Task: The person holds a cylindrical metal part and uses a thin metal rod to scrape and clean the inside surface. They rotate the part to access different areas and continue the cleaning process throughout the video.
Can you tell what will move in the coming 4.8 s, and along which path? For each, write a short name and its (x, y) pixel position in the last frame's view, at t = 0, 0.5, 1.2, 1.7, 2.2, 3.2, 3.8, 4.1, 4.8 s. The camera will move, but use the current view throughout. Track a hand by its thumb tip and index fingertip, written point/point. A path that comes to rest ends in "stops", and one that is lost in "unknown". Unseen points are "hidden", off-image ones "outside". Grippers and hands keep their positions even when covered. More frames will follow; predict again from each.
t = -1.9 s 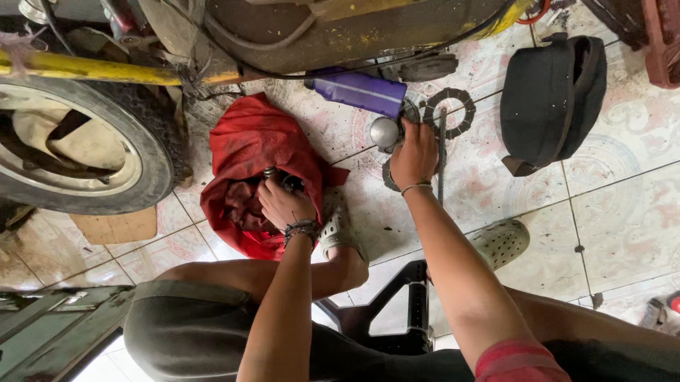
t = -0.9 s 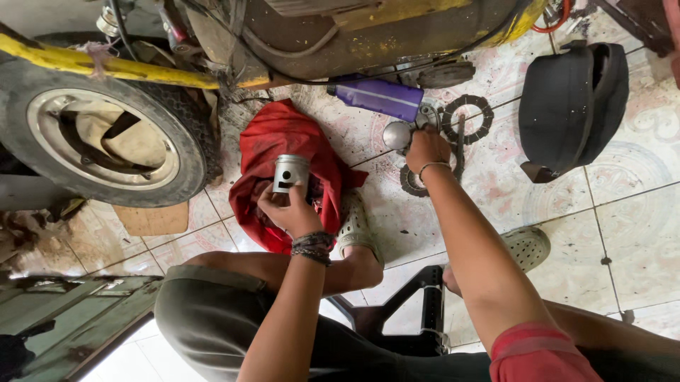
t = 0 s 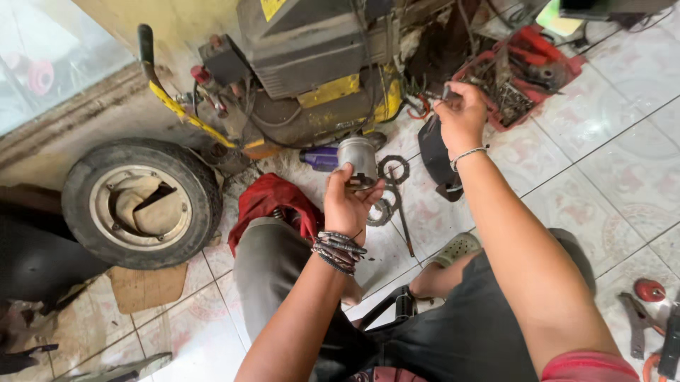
silver metal piston: (358, 161) (379, 133) (353, 59) (336, 87) (354, 95) (362, 95) (365, 99) (371, 103) (370, 103)
thin metal scraping rod: (447, 94) (462, 59) (412, 57) (388, 90) (384, 99) (396, 79) (402, 88) stops
left hand: (349, 166)/(349, 174) (356, 136)/(392, 135) (327, 34)/(363, 48) (309, 63)/(336, 74) (337, 77)/(343, 77) (333, 79)/(367, 91) (339, 78)/(358, 95) (352, 82)/(363, 100) (350, 82)/(358, 92)
right hand: (440, 100)/(451, 85) (464, 63)/(456, 42) (411, 55)/(413, 42) (376, 88)/(374, 76) (372, 94)/(366, 93) (393, 80)/(388, 73) (396, 80)/(391, 80) (397, 82)/(391, 83) (400, 90)/(390, 93)

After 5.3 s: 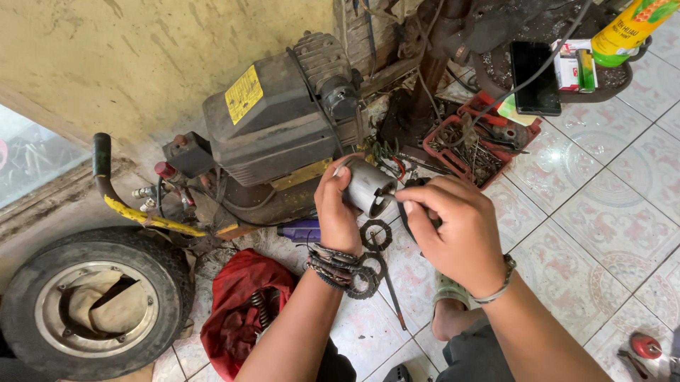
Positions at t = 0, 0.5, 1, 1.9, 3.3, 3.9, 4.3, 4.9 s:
silver metal piston: (368, 187) (365, 195) (369, 198) (373, 201) (381, 186) (389, 189) (384, 183) (387, 191)
thin metal scraping rod: (409, 203) (413, 208) (416, 213) hidden (424, 171) (415, 184) (414, 179) (422, 191)
left hand: (345, 167)/(357, 153) (339, 171)/(356, 155) (345, 174)/(368, 162) (346, 176)/(359, 162) (344, 161)/(383, 171) (357, 165)/(395, 194) (348, 160)/(388, 187) (359, 164)/(380, 189)
right hand: (410, 199)/(400, 199) (390, 212)/(380, 214) (415, 212)/(404, 215) (394, 217)/(391, 228) (442, 169)/(433, 171) (438, 186)/(415, 183) (440, 176)/(416, 173) (409, 185)/(403, 182)

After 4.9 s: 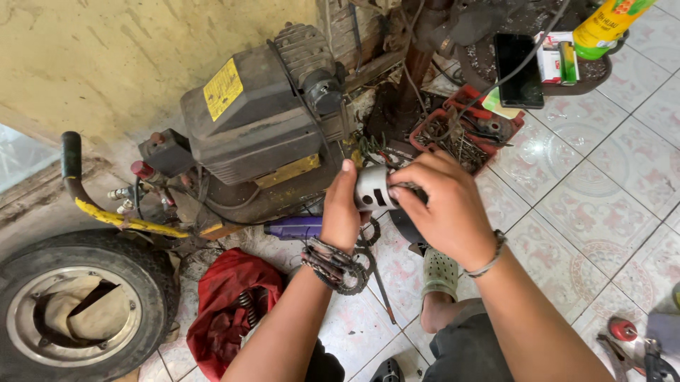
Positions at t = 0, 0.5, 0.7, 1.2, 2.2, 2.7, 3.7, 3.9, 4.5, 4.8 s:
silver metal piston: (375, 188) (378, 185) (367, 181) (357, 180) (350, 184) (367, 192) (372, 186) (353, 181) stops
thin metal scraping rod: (410, 188) (420, 187) (431, 158) (412, 171) (388, 201) (401, 203) (415, 167) (412, 180) (393, 195) (426, 179)
left hand: (347, 161)/(368, 185) (349, 159)/(369, 173) (336, 159)/(359, 162) (328, 169)/(350, 152) (318, 166)/(343, 157) (345, 166)/(369, 163) (345, 162)/(364, 160) (320, 162)/(341, 158) (328, 161)/(349, 161) (322, 159)/(344, 158)
right hand: (397, 182)/(391, 179) (411, 182)/(405, 179) (452, 159)/(447, 156) (427, 174)/(423, 174) (388, 199)/(384, 206) (392, 194)/(383, 196) (436, 165)/(427, 165) (422, 182)/(418, 184) (395, 196)/(381, 197) (442, 181)/(430, 181)

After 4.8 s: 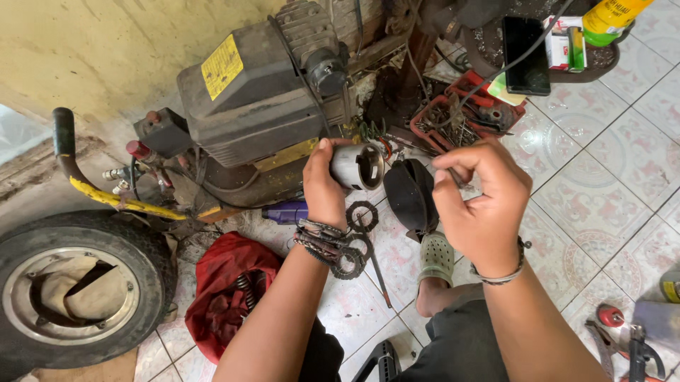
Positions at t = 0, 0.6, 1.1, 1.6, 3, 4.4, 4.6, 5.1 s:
silver metal piston: (357, 167) (368, 173) (369, 173) (366, 175) (380, 174) (388, 182) (384, 182) (382, 188)
thin metal scraping rod: (432, 163) (406, 182) (407, 175) (400, 181) (415, 160) (454, 129) (409, 180) (414, 191)
left hand: (324, 142)/(346, 142) (339, 146)/(366, 147) (339, 147)/(360, 148) (338, 148)/(361, 146) (346, 148)/(364, 151) (359, 156)/(376, 175) (360, 153)/(383, 172) (360, 155)/(370, 170)
right hand: (449, 165)/(436, 165) (407, 181)/(405, 179) (404, 179)/(401, 173) (396, 182)/(390, 178) (438, 154)/(426, 157) (472, 136)/(470, 150) (417, 180)/(416, 183) (395, 183)/(393, 177)

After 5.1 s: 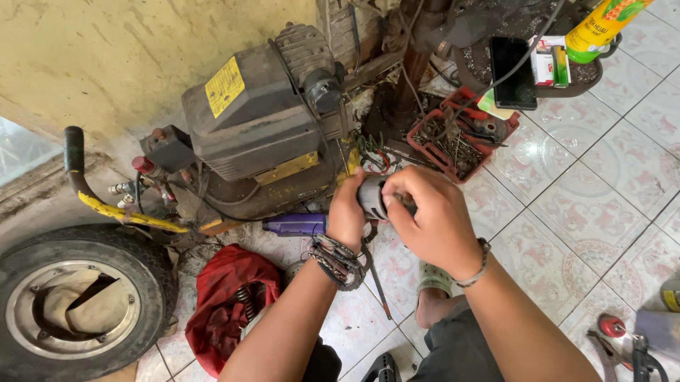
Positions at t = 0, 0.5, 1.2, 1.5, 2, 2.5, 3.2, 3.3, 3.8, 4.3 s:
silver metal piston: (376, 197) (377, 194) (372, 199) (367, 195) (371, 194) (428, 234) (391, 217) (408, 230) (401, 214) (391, 213)
thin metal scraping rod: (405, 199) (388, 176) (402, 213) (404, 215) (494, 120) (412, 148) (452, 120) (410, 140) (405, 140) (390, 158)
left hand: (354, 166)/(365, 181) (358, 167)/(387, 185) (354, 168)/(389, 167) (342, 172)/(371, 163) (373, 181)/(376, 149) (447, 239)/(440, 210) (412, 225)/(403, 201) (432, 239)/(413, 213) (426, 223)/(415, 180) (428, 266)/(392, 181)
right hand: (386, 193)/(385, 187) (410, 169)/(403, 180) (396, 210)/(394, 209) (398, 206)/(396, 209) (519, 136)/(519, 129) (434, 153)/(429, 145) (460, 146)/(461, 129) (431, 152)/(427, 139) (434, 156)/(424, 141) (413, 172)/(403, 162)

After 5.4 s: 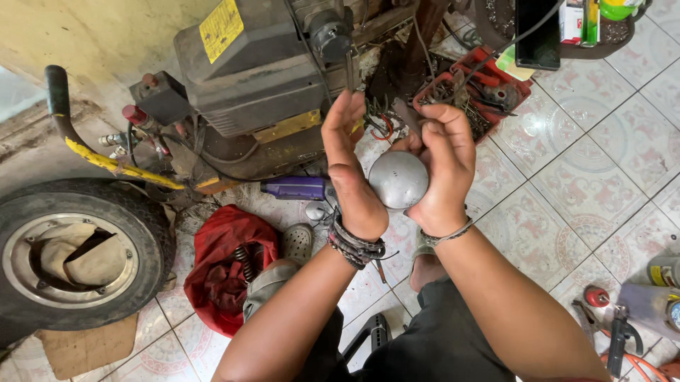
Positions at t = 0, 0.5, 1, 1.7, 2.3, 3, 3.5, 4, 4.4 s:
silver metal piston: (398, 179) (429, 193) (378, 163) (380, 156) (389, 150) (358, 145) (347, 138) (348, 143) (339, 140)
thin metal scraping rod: (408, 116) (446, 103) (502, 84) (428, 107) (463, 98) (443, 103) (429, 123) (422, 116) (415, 113)
left hand: (328, 178)/(343, 95) (476, 232)/(421, 123) (318, 125)/(383, 112) (374, 126)/(358, 118) (381, 121)/(373, 110) (338, 109)/(350, 118) (309, 103)/(352, 112) (317, 109)/(373, 108) (305, 111)/(356, 103)
right hand: (427, 127)/(428, 112) (465, 114)/(461, 97) (518, 106)/(517, 91) (456, 118)/(447, 106) (482, 107)/(479, 95) (452, 110)/(451, 91) (431, 136)/(423, 124) (426, 137)/(418, 130) (424, 128)/(420, 123)

